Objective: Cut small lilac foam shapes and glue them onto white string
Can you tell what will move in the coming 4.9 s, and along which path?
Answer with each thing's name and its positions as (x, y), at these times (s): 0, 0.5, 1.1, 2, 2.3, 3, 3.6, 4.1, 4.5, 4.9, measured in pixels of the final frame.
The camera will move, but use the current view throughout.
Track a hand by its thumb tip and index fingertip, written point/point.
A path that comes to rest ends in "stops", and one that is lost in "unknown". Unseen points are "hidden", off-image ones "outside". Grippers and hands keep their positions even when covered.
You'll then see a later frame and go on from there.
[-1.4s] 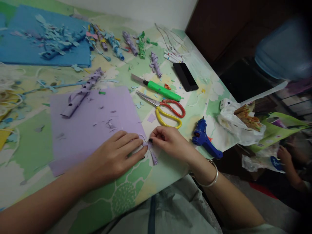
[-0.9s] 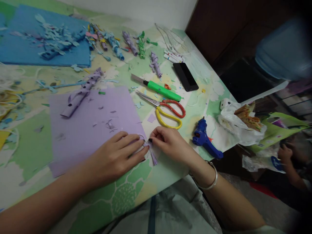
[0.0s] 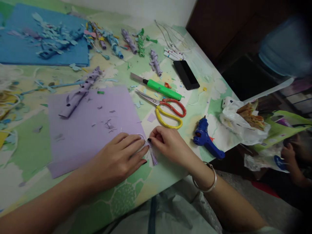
small lilac foam tassel on white string: (149, 146) (150, 147) (150, 146) (127, 137) (95, 128) (96, 140) (99, 149) (101, 138) (101, 139) (104, 139)
left hand: (144, 157)/(150, 149) (142, 157)/(151, 149) (146, 160)/(150, 149) (117, 139)/(121, 134) (88, 127)/(93, 131) (97, 140)/(99, 140) (101, 149)/(99, 149) (100, 134)/(103, 134) (100, 135)/(102, 138) (105, 137)/(102, 138)
right hand: (152, 139)/(151, 141) (154, 141)/(154, 139) (156, 142)/(156, 140) (127, 137)/(140, 110) (83, 132)/(102, 103) (91, 141)/(108, 136) (90, 157)/(109, 145) (96, 141)/(114, 136) (97, 141)/(112, 138) (102, 137)/(111, 138)

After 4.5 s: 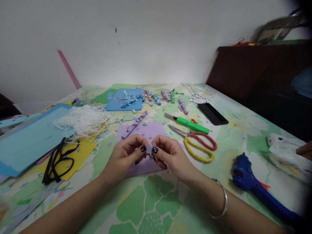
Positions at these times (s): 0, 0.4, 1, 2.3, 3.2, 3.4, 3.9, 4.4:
small lilac foam tassel on white string: (149, 150) (150, 151) (151, 152) (149, 147) (150, 145) (148, 145) (159, 162) (165, 168)
left hand: (149, 147)/(148, 150) (152, 148)/(148, 151) (149, 149)/(150, 156) (143, 150)/(148, 153) (149, 149)/(151, 149) (147, 146)/(149, 146) (158, 159)/(161, 164) (164, 171)/(164, 168)
right hand: (149, 149)/(155, 151) (149, 149)/(153, 152) (153, 151)/(155, 152) (152, 151)/(153, 152) (157, 149)/(152, 151) (157, 153)/(148, 152) (172, 180)/(161, 176) (244, 192)/(252, 174)

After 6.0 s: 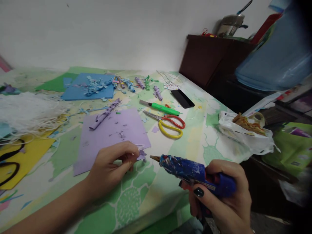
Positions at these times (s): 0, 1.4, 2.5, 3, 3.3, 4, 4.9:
blue hot glue gun: (193, 174) (180, 174) (177, 171) (179, 170) (179, 172) (179, 173) (179, 175)
right hand: (197, 186)/(203, 174) (180, 186)/(188, 175) (177, 181)/(186, 176) (179, 180)/(187, 178) (179, 181)/(186, 177) (181, 181)/(187, 177) (179, 181)/(184, 185)

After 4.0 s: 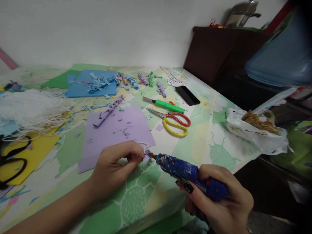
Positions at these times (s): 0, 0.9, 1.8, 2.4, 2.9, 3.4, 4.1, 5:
blue hot glue gun: (188, 174) (188, 177) (191, 178) (223, 136) (199, 135) (201, 139) stops
left hand: (139, 155)/(142, 164) (139, 155)/(142, 164) (138, 156)/(142, 160) (139, 151)/(140, 137) (138, 151)/(141, 144) (140, 155)/(143, 147) (142, 156)/(145, 151) (142, 153)/(144, 145)
right hand: (189, 183)/(196, 179) (187, 182)/(193, 187) (192, 183)/(198, 184) (216, 141)/(221, 132) (194, 142)/(200, 126) (151, 157)/(149, 154) (152, 158)/(147, 157) (149, 154)/(147, 155)

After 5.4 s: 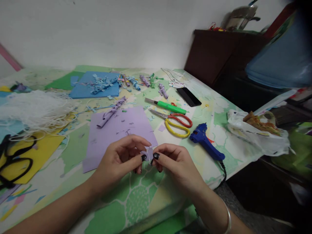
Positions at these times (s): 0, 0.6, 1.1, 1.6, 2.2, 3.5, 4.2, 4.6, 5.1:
small lilac foam tassel on white string: (149, 155) (151, 160) (152, 158) (152, 160) (153, 162) (153, 158) stops
left hand: (147, 154)/(150, 147) (151, 160)/(156, 157) (151, 158)/(152, 147) (153, 157)/(154, 161) (152, 160)/(154, 164) (146, 158)/(154, 159) (144, 158)/(153, 160) stops
right hand: (153, 156)/(152, 156) (155, 159)/(151, 157) (154, 158)/(154, 159) (157, 160)/(156, 160) (162, 162)/(159, 166) (162, 165)/(153, 159) (161, 168)/(149, 162) (160, 171)/(149, 163) (158, 173)/(147, 165)

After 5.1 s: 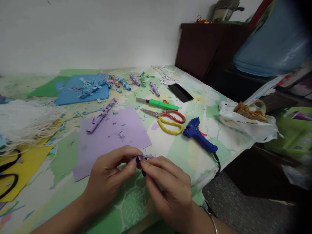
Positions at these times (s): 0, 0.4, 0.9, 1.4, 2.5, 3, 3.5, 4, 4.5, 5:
small lilac foam tassel on white string: (144, 158) (146, 155) (144, 151) stops
left hand: (135, 158)/(143, 160) (137, 156)/(143, 156) (141, 155)/(137, 148) (142, 155)/(143, 158) (142, 158)/(146, 159) (144, 158)/(146, 158) (143, 158)/(144, 159) (144, 157)/(145, 158) (143, 157)/(143, 161) (142, 159)/(143, 163)
right hand: (150, 173)/(136, 166) (158, 167)/(146, 161) (150, 155)/(149, 152) (153, 156)/(147, 157) (155, 156)/(142, 154) (151, 155)/(142, 155) (149, 156)/(142, 155) (147, 156)/(143, 160) (147, 156)/(143, 161) (147, 158)/(142, 163)

